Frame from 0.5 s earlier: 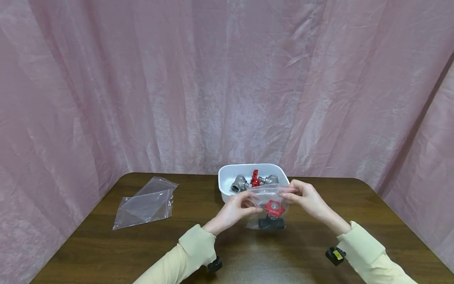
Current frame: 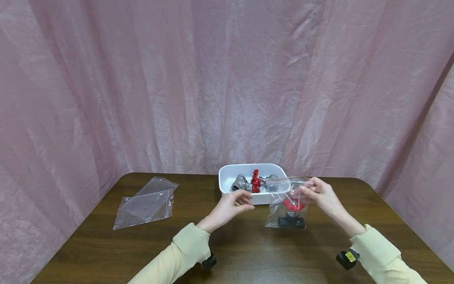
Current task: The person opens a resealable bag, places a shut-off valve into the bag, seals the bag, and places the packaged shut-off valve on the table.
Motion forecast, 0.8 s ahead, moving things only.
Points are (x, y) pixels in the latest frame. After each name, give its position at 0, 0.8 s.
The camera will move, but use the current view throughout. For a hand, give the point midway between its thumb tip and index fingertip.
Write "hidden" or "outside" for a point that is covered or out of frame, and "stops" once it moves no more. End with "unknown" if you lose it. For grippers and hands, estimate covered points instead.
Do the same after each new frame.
bagged black valve with red handle: (291, 210) (322, 215)
left hand: (251, 202) (188, 189)
right hand: (298, 189) (326, 189)

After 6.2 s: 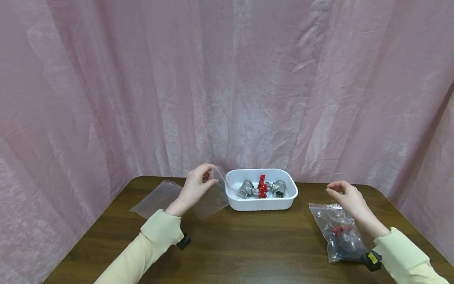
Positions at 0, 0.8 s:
clear resealable bag: (213, 197) (238, 205)
left hand: (216, 175) (239, 183)
right hand: (324, 188) (302, 186)

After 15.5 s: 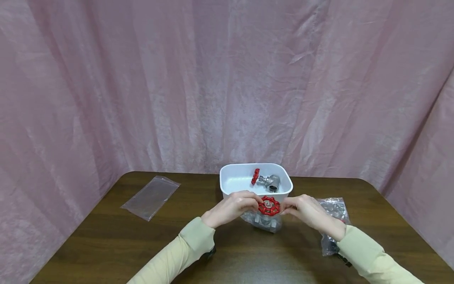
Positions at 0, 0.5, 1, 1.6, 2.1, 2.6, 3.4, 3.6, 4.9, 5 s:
left hand: (255, 211) (257, 210) (256, 212) (253, 207) (249, 200) (249, 200) (249, 198) (248, 197) (245, 193) (245, 192)
right hand: (279, 213) (282, 209) (279, 207) (280, 202) (280, 196) (281, 197) (281, 195) (281, 194) (275, 191) (270, 191)

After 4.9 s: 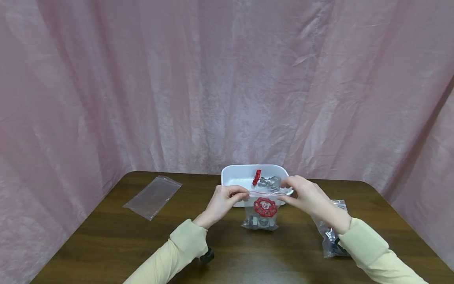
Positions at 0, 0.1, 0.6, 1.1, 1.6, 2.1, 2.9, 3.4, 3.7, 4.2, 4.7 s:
right hand: (277, 193) (271, 192) (253, 191) (252, 193) (252, 193) (257, 193) (257, 192) (262, 193) stops

